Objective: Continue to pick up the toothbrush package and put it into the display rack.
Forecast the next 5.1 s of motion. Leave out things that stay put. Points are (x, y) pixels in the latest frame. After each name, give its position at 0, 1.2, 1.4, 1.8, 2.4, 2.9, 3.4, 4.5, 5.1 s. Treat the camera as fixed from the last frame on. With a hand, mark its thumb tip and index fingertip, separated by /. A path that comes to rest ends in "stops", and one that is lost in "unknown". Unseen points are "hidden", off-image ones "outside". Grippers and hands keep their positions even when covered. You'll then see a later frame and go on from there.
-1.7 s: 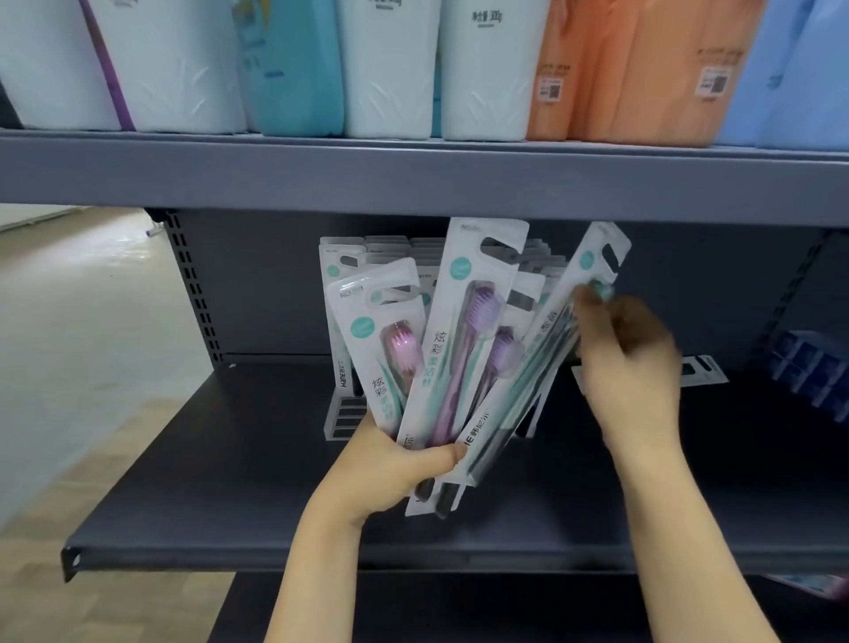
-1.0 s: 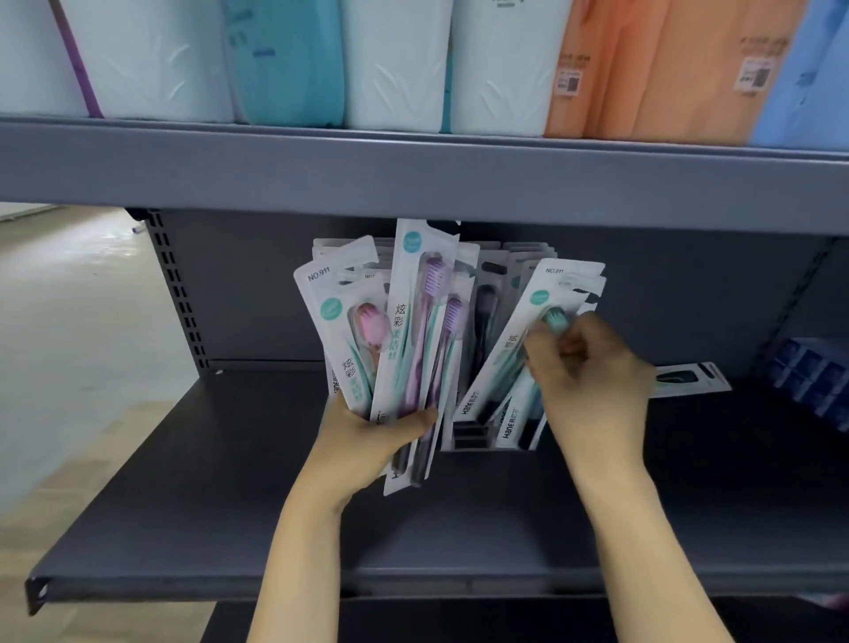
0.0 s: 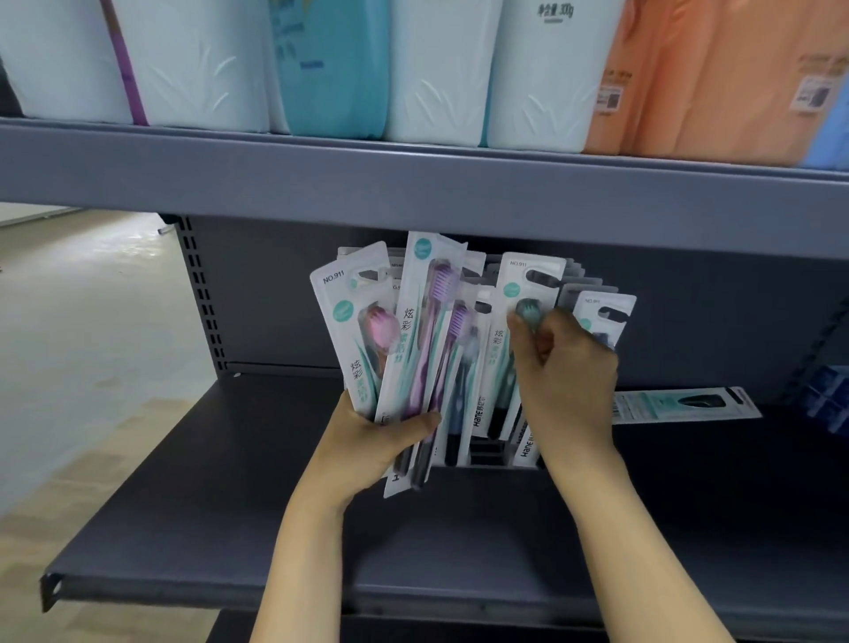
teal toothbrush package: (515, 347) (515, 356) (512, 358) (516, 358) (504, 364) (502, 369) (506, 346) stops
purple toothbrush package: (446, 365) (438, 370) (438, 363) (434, 363) (449, 380) (463, 393) (471, 407) (520, 380) (506, 378)
purple toothbrush package: (421, 342) (407, 335) (408, 333) (405, 329) (414, 341) (434, 354) (443, 358) (411, 340) (415, 338)
pink toothbrush package: (367, 345) (347, 342) (347, 338) (342, 331) (352, 339) (379, 358) (391, 362) (356, 352) (361, 350)
left hand: (433, 418)/(434, 386) (430, 416)/(433, 383) (428, 410)/(428, 369) (421, 411)/(423, 369) (437, 429)/(437, 388) (454, 445)/(448, 392) (465, 449)/(464, 400) (440, 411)/(429, 374) (452, 407)/(436, 373)
right hand: (515, 311)/(529, 347) (528, 326)/(533, 332) (527, 331)/(533, 344) (528, 327)/(539, 349) (511, 326)/(526, 335) (520, 314)/(546, 305) (475, 351)/(493, 360) (535, 350)/(544, 370) (526, 340)/(534, 359)

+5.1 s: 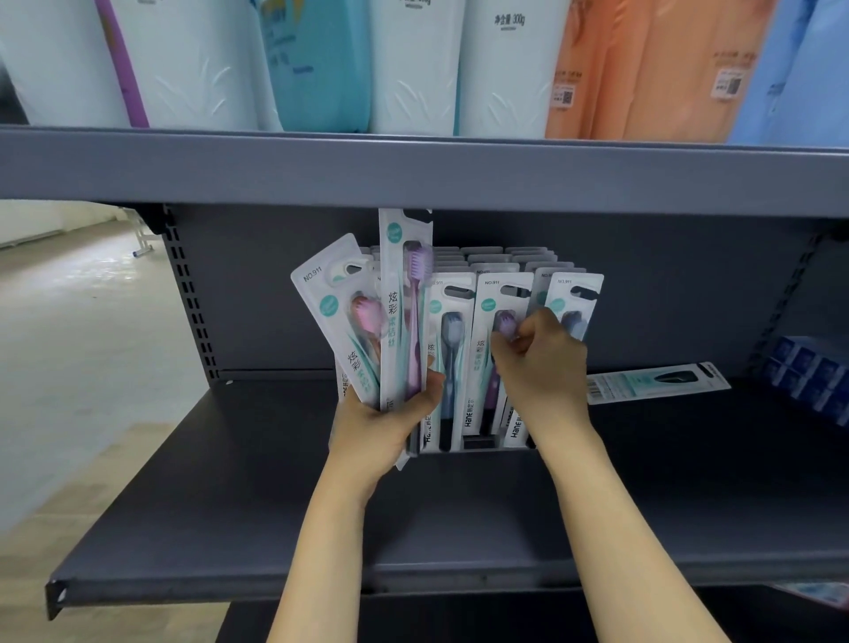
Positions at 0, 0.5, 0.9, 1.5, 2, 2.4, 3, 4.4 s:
purple toothbrush package: (491, 355) (490, 356) (484, 380) hidden hidden hidden hidden hidden
purple toothbrush package: (405, 325) (417, 327) (442, 342) (526, 319) (502, 355) (498, 352) (492, 352) (495, 359)
pink toothbrush package: (354, 338) (368, 340) (394, 351) (359, 361) (345, 365) (346, 363) (344, 365) (404, 339)
left hand: (442, 385)/(426, 357) (444, 395)/(434, 362) (452, 423)/(453, 394) (394, 376)/(408, 386) (384, 378)/(398, 380) (390, 381)/(404, 377) (389, 383)/(402, 376) (445, 362)/(456, 370)
right hand: (507, 321)/(516, 338) (497, 322)/(508, 330) (465, 271)/(481, 284) (550, 267)/(560, 277) (513, 320)/(519, 324) (512, 316)/(520, 319) (502, 310)/(511, 316) (601, 382)/(591, 388)

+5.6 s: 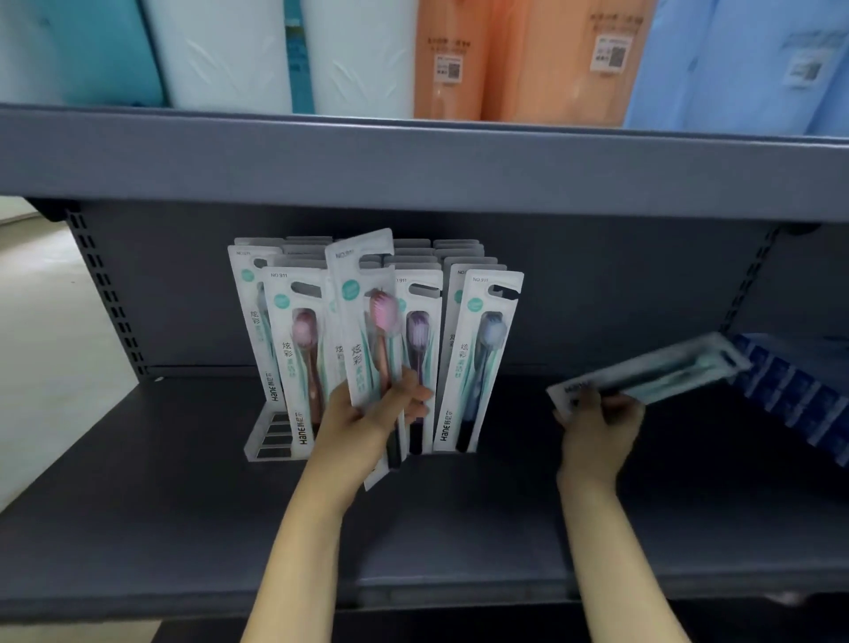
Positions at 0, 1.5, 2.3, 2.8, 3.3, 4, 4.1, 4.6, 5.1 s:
pink toothbrush package: (371, 351) (353, 391) (197, 319) (253, 338) (272, 337) (279, 329) (276, 328) hidden hidden
teal toothbrush package: (650, 377) (399, 381) (312, 371) (254, 398) (252, 396) (210, 364) (204, 361) (223, 333) (233, 331)
left hand: (410, 371)/(424, 388) (381, 441)/(372, 442) (208, 362)/(212, 374) (238, 370)/(250, 367) (250, 370)/(267, 366) (255, 371)/(262, 379) (252, 370)/(255, 383) (231, 385)/(244, 371) (252, 376)/(266, 377)
right hand: (591, 389)/(597, 398) (411, 341)/(440, 344) (337, 347)/(360, 369) (276, 371)/(301, 387) (276, 374)/(300, 391) (233, 343)/(255, 367) (228, 337)/(250, 363) (212, 310)/(221, 325) (221, 306)/(241, 313)

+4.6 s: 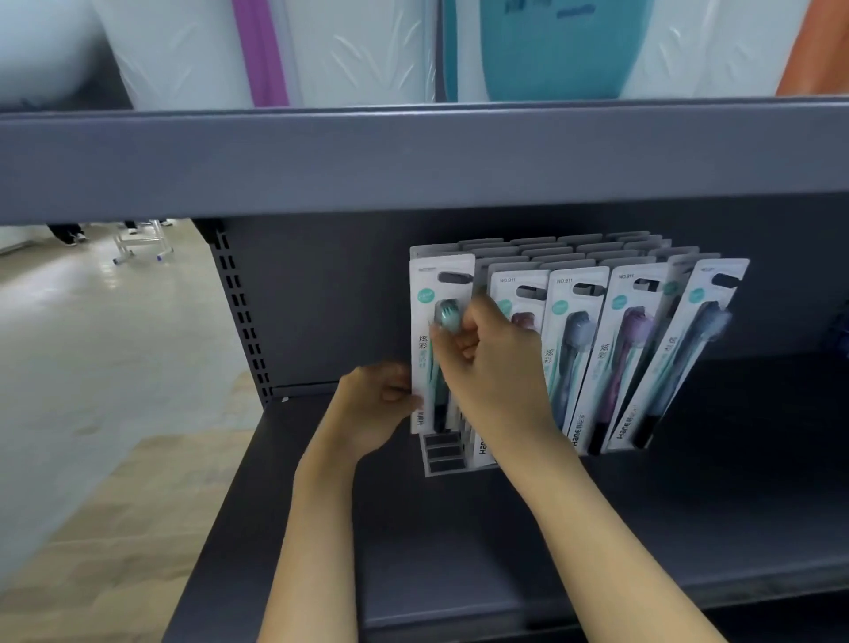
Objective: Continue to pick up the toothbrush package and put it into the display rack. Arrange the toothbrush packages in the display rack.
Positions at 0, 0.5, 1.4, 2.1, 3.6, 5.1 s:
teal toothbrush package: (439, 345) (441, 342) (445, 357) (454, 354) (540, 347) (540, 347)
left hand: (413, 398)/(425, 383) (429, 388)/(442, 387) (430, 399)/(433, 405) (427, 359)/(420, 386) (696, 299)/(679, 268) (683, 286)/(685, 241)
right hand: (436, 321)/(458, 336) (437, 316)/(460, 322) (440, 327)/(459, 326) (530, 346)/(521, 356) (663, 377)/(664, 373) (781, 302)/(778, 301)

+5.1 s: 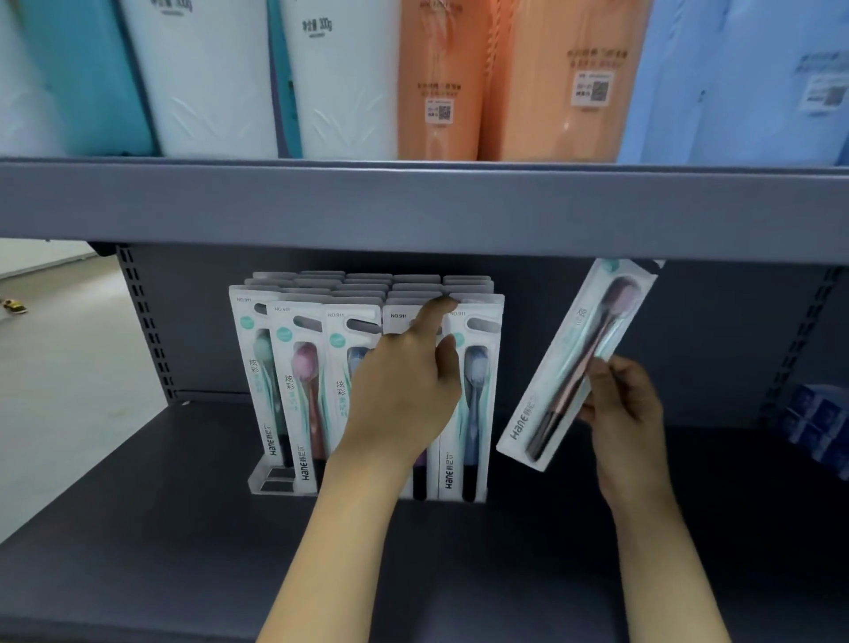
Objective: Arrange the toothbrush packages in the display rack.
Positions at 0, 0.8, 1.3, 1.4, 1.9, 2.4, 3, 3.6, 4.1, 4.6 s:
pink toothbrush package: (578, 363) (502, 402) (445, 406) (436, 408) (402, 418) (446, 404) (392, 398) (365, 389) (468, 414) (452, 436)
blue toothbrush package: (472, 398) (472, 398) (487, 399) (479, 397) (471, 397) (500, 373) (376, 476) (350, 483) (453, 525) hidden
pink toothbrush package: hidden hidden hidden hidden hidden hidden (472, 383) (498, 351) (523, 374) (488, 377)
left hand: (446, 333)/(459, 289) (506, 371)/(464, 419) (455, 388)/(459, 408) (449, 391)/(455, 407) (408, 370)/(430, 353) (465, 393)/(470, 376) (405, 378)/(411, 362) (376, 354)/(382, 342) (482, 393)/(497, 364) (470, 418)/(412, 378)
right hand: (595, 362)/(583, 360) (521, 409)/(506, 415) (487, 434)/(493, 418) (478, 435)/(477, 436) (494, 423)/(483, 431) (517, 400)/(497, 404) (481, 406)/(488, 402) (471, 383)/(481, 390) (503, 409)/(482, 400) (470, 464)/(457, 417)

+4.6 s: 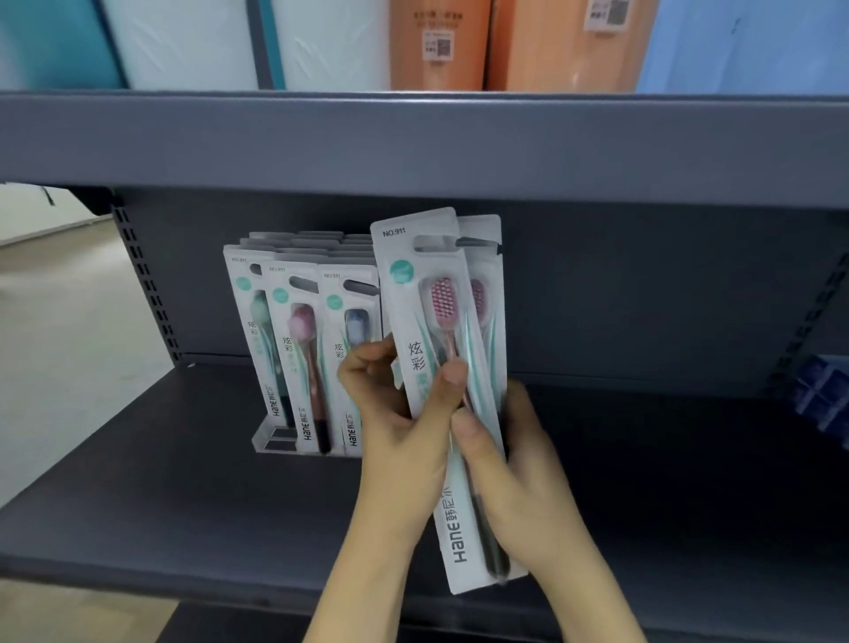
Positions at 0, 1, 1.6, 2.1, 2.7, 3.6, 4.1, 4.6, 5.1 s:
pink toothbrush package: (447, 398) (353, 369) (356, 364) (416, 385) (353, 403) (349, 388) (372, 386) (377, 404) (393, 405)
pink toothbrush package: (486, 338) (369, 323) (381, 319) (452, 353) (379, 362) (373, 353) (398, 350) (409, 356) (422, 340)
teal toothbrush package: hidden (470, 337) (515, 294) (500, 335) hidden hidden hidden hidden hidden
left hand: (465, 379)/(408, 339) (395, 353)/(368, 319) (394, 352)/(377, 314) (473, 402)/(471, 351) (382, 388)/(374, 334) (379, 377)/(372, 328) (399, 375)/(385, 327) (401, 378)/(401, 334) (416, 385)/(426, 354)
right hand: (463, 425)/(454, 379) (463, 362)/(480, 362) (494, 311)/(502, 312) (488, 373)/(478, 347) (497, 351)/(485, 351) (459, 343)/(475, 352) (456, 343)/(479, 340) (453, 347)/(476, 353) (421, 393)/(425, 399)

